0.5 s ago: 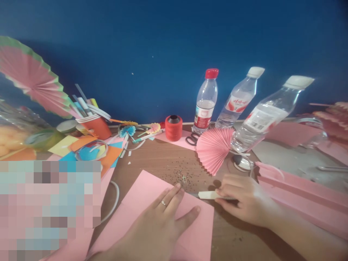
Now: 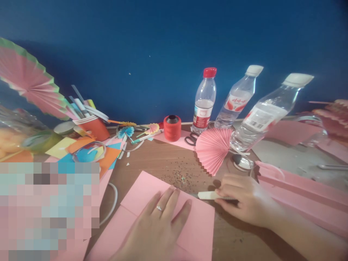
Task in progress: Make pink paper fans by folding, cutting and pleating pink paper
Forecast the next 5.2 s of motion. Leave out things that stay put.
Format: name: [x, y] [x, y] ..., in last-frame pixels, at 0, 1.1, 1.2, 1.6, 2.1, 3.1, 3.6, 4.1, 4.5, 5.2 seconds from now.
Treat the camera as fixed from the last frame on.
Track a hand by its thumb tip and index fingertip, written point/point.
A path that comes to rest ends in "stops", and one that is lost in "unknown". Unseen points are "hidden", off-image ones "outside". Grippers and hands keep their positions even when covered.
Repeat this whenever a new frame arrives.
left hand: [185, 250]/[188, 203] [172, 245]/[195, 213] [171, 245]/[195, 213] [170, 247]/[195, 213] [186, 252]/[193, 204] unknown
right hand: [220, 194]/[223, 201] [215, 193]/[219, 200] [215, 193]/[217, 200] [212, 192]/[215, 199] [221, 196]/[222, 202] [217, 195]/[219, 200] [215, 193]/[218, 199] [220, 194]/[221, 200] [218, 195]/[220, 200] [216, 193]/[220, 201]

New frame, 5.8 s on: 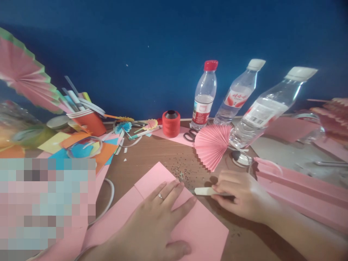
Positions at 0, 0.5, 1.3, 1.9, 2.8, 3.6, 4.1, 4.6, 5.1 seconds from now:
folded pink paper sheet: [162, 221] [161, 222] [161, 223] [162, 219] [161, 220] [161, 220] [155, 218] stops
left hand: [185, 247]/[195, 200] [187, 252]/[196, 202] outside/[198, 210] [183, 260]/[193, 201] outside/[196, 204] outside/[196, 204] [181, 256]/[196, 208] [178, 257]/[196, 209] outside/[198, 215]

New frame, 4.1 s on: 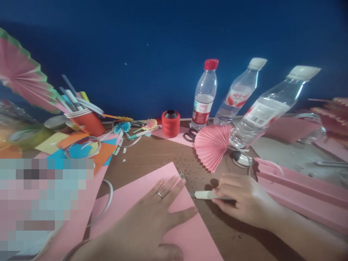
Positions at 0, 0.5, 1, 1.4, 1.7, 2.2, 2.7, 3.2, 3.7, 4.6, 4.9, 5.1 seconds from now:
left hand: [181, 259]/[197, 210] [178, 259]/[196, 211] outside/[198, 217] [177, 252]/[193, 205] [179, 259]/[194, 206] [179, 259]/[193, 205] [177, 257]/[195, 206] [177, 253]/[194, 208] [179, 254]/[195, 207] [177, 233]/[191, 201] [177, 231]/[192, 201] [177, 230]/[191, 200]

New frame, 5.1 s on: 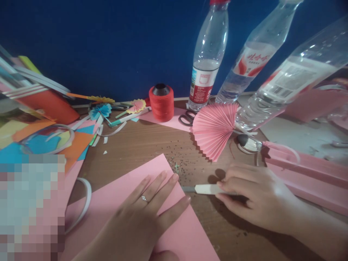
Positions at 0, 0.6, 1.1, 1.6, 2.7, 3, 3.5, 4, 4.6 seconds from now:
white-handled craft knife: [208, 189] [207, 189] [209, 188] [205, 194] [204, 198] [203, 197] [203, 196] stops
left hand: [171, 234]/[188, 198] [170, 239]/[188, 199] [172, 240]/[189, 201] [172, 236]/[177, 196] [171, 236]/[170, 187] [172, 236]/[172, 188] [171, 238]/[172, 186] [169, 235]/[173, 185] [168, 240]/[174, 187]
right hand: [222, 189]/[222, 194] [223, 189]/[223, 195] [224, 188]/[224, 194] [221, 193]/[219, 199] [222, 203]/[227, 219] [219, 199]/[224, 214] [220, 198]/[225, 213] [219, 195]/[226, 208] [222, 195]/[219, 201]

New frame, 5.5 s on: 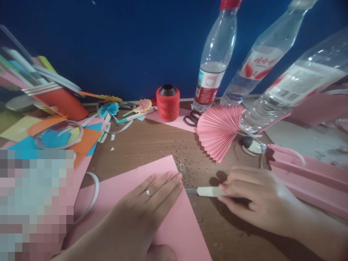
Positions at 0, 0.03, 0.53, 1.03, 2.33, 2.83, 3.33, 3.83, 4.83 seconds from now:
left hand: [165, 246]/[182, 187] [164, 248]/[182, 187] [166, 252]/[183, 184] [164, 252]/[182, 184] [162, 252]/[180, 180] [171, 257]/[183, 184] [174, 246]/[185, 185] [165, 257]/[181, 185] [175, 237]/[185, 185]
right hand: [225, 191]/[225, 196] [226, 191]/[224, 196] [223, 189]/[226, 197] [220, 188]/[222, 195] [219, 187]/[223, 195] [222, 190]/[225, 197] [225, 191]/[229, 199] [224, 196]/[221, 202] [225, 196]/[224, 205]

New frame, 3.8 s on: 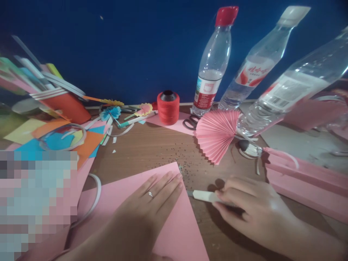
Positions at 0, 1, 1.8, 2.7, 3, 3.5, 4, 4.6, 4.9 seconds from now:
left hand: [165, 258]/[181, 186] [175, 237]/[184, 186] [178, 251]/[182, 186] [181, 258]/[181, 185] [176, 257]/[180, 187] outside/[189, 200] outside/[189, 202] outside/[190, 204] [174, 259]/[192, 204]
right hand: [222, 197]/[219, 203] [223, 197]/[222, 206] [222, 205]/[222, 217] [223, 205]/[223, 216] [222, 201]/[225, 211] [221, 198]/[221, 206] [218, 196]/[220, 204] stops

